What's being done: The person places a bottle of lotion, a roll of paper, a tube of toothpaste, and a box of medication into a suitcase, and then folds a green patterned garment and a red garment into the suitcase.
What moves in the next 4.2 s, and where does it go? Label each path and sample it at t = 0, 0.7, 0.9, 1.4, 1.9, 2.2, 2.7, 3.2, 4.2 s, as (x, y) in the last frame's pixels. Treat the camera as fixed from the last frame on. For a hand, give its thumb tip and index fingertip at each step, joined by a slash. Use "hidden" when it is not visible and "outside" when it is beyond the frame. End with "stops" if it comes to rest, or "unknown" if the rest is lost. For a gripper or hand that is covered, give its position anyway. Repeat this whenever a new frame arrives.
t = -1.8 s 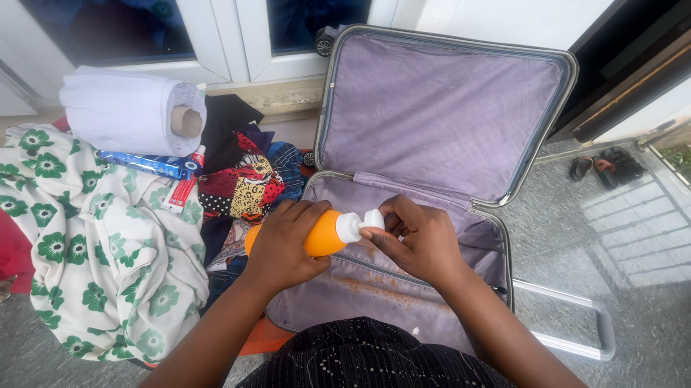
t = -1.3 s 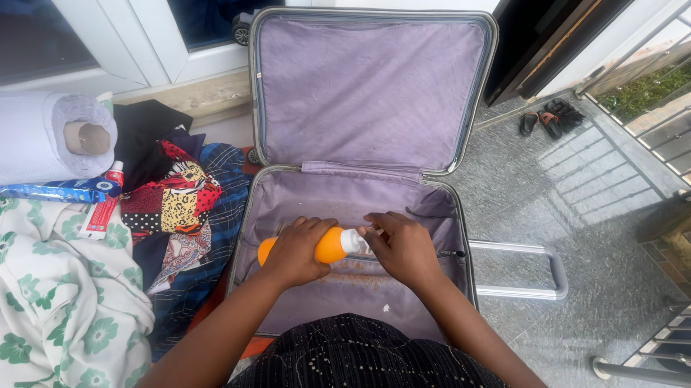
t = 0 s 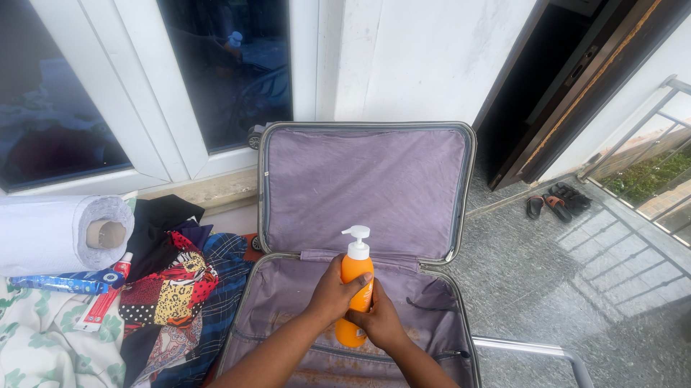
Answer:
orange lotion pump bottle: (355, 291) (356, 293) (362, 269) (367, 217) (381, 173) (385, 144) (339, 178) (358, 124) (343, 138)
left hand: (370, 274)/(359, 260) (355, 300)/(342, 277) (332, 265)/(329, 241) (336, 180)/(350, 150) (332, 173)/(341, 154) (335, 171)/(344, 157) (321, 177)/(324, 178) (313, 164)/(320, 137) (321, 167)/(325, 162)
right hand: (342, 313)/(352, 279) (349, 307)/(353, 282) (351, 277)/(360, 257) (357, 224)/(366, 209) (370, 180)/(381, 165) (370, 153)/(385, 137) (328, 184)/(340, 169) (347, 130)/(362, 114) (330, 148)/(346, 133)

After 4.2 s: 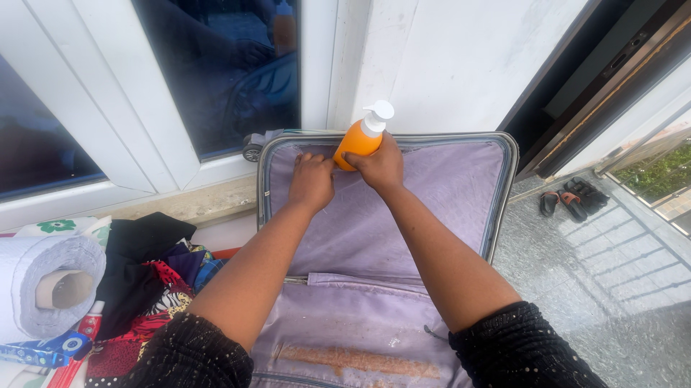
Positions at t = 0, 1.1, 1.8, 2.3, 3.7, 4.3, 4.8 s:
orange lotion pump bottle: (361, 142) (352, 159) (311, 324) (309, 313) (304, 320) stops
white paper roll: (48, 287) (48, 287) (48, 287) (48, 287) outside (174, 344) (339, 373)
left hand: (330, 175)/(335, 169) (348, 204)/(319, 158) (270, 334)/(276, 310) (279, 357)/(285, 316) outside (143, 385)/(45, 299) (311, 339)/(319, 319)
right hand: (344, 155)/(364, 135) (340, 181)/(366, 149) (317, 317)/(314, 321) (313, 333)/(311, 328) outside/(39, 283) (233, 355)/(242, 308) (382, 386)/(384, 348)

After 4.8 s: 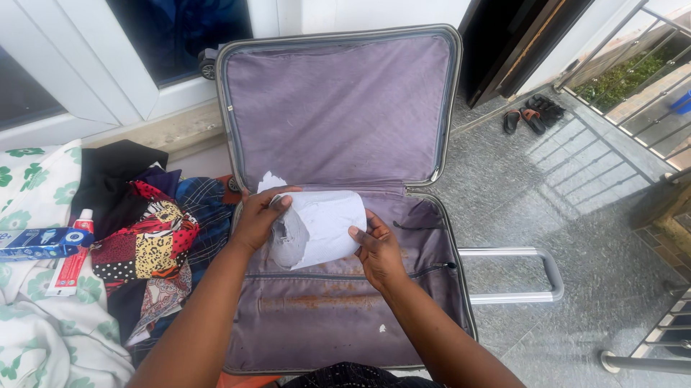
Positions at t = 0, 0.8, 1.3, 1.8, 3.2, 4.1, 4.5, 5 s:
white paper roll: (316, 227) (371, 244) (374, 222) stops
blue box: (43, 244) (43, 244) hidden hidden (20, 234) (117, 242) (245, 243) (297, 255)
red and white toothpaste tube: (72, 263) (72, 263) (72, 263) (72, 263) (72, 263) (125, 214) (275, 237) (341, 246)
left hand: (288, 199)/(297, 193) (359, 231)/(360, 231) (364, 218)/(357, 219) (370, 226)/(351, 220) outside (100, 270)/(70, 268) (242, 269)/(220, 257) (317, 272)/(300, 255)
right hand: (350, 230)/(352, 208) (393, 253)/(401, 232) (396, 236)/(404, 220) (391, 236)/(401, 217) (113, 221)/(76, 205) (150, 213)/(140, 203) (304, 238)/(285, 224) (346, 244)/(336, 235)

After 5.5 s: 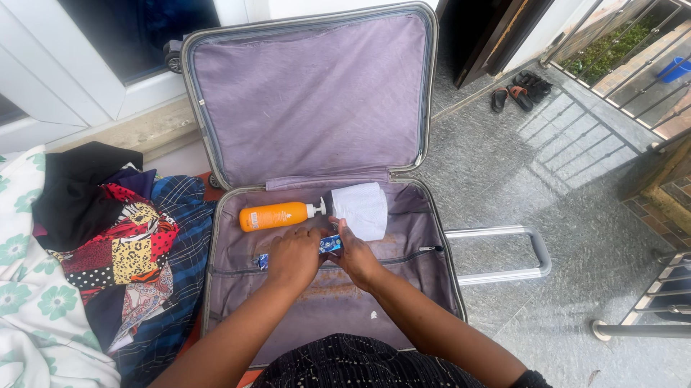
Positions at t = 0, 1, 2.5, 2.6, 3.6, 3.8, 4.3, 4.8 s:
blue box: (302, 251) (343, 250) (401, 211) (401, 209) (387, 219) stops
left hand: (329, 256)/(317, 237) (359, 269)/(341, 262) (423, 222)/(406, 227) (422, 222)/(409, 228) (389, 244)/(361, 213) (340, 242)/(305, 217) (283, 237)/(254, 233) (278, 231)/(253, 234)
right hand: (346, 221)/(328, 219) (359, 232)/(346, 228) (404, 225)/(411, 213) (399, 231)/(409, 212) (358, 241)/(366, 205) (319, 248)/(317, 213) (288, 226)/(279, 201) (278, 232)/(274, 203)

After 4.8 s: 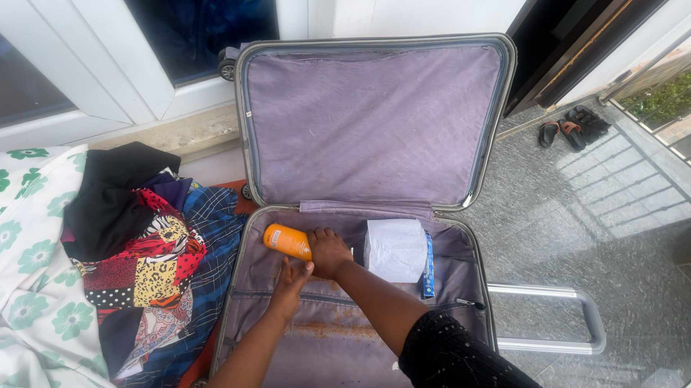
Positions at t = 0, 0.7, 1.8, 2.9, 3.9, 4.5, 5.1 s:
orange lotion pump bottle: (299, 246) (417, 275) (449, 263) (447, 279) stops
white garment with green flowers: (41, 275) (41, 275) (41, 275) (41, 275) (95, 258) (297, 260) (337, 303)
left hand: (313, 269)/(284, 262) (416, 292)/(402, 257) (468, 279)/(442, 263) (154, 349)/(97, 325) outside outside/(153, 367) (337, 253)/(357, 267)
right hand: (311, 265)/(310, 233) (430, 299)/(443, 270) (454, 276)/(469, 260) (161, 332)/(160, 288) (81, 318)/(92, 273) (533, 286)/(523, 256) (369, 332)/(384, 314)

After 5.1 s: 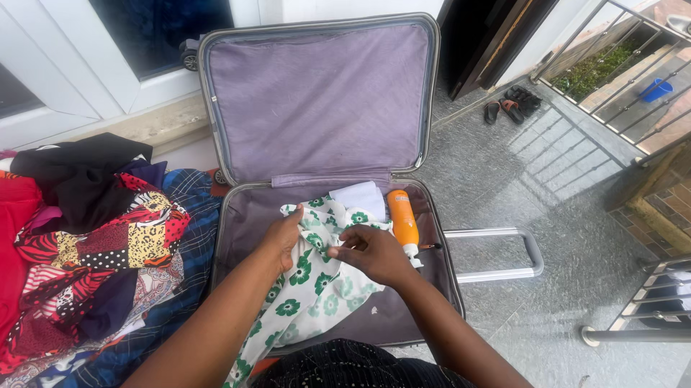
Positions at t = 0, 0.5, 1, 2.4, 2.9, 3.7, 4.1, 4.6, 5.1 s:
white garment with green flowers: (313, 275) (336, 277) (321, 268) (333, 263) (331, 248) (328, 270) (319, 260) (316, 271) (312, 255)
left hand: (302, 204)/(321, 216) (300, 282)/(296, 275) (262, 267)/(256, 252) (314, 222)/(312, 217) (351, 273)/(356, 265) (287, 227)/(286, 228) (251, 214)/(253, 217) (324, 218)/(339, 238) (324, 245)/(334, 233)
right hand: (333, 255)/(345, 244) (393, 217)/(389, 211) (418, 203)/(417, 196) (306, 294)/(309, 283) (306, 240)/(301, 239) (344, 228)/(336, 232) (367, 238)/(368, 233) (339, 236)/(337, 226) (356, 231)/(346, 230)

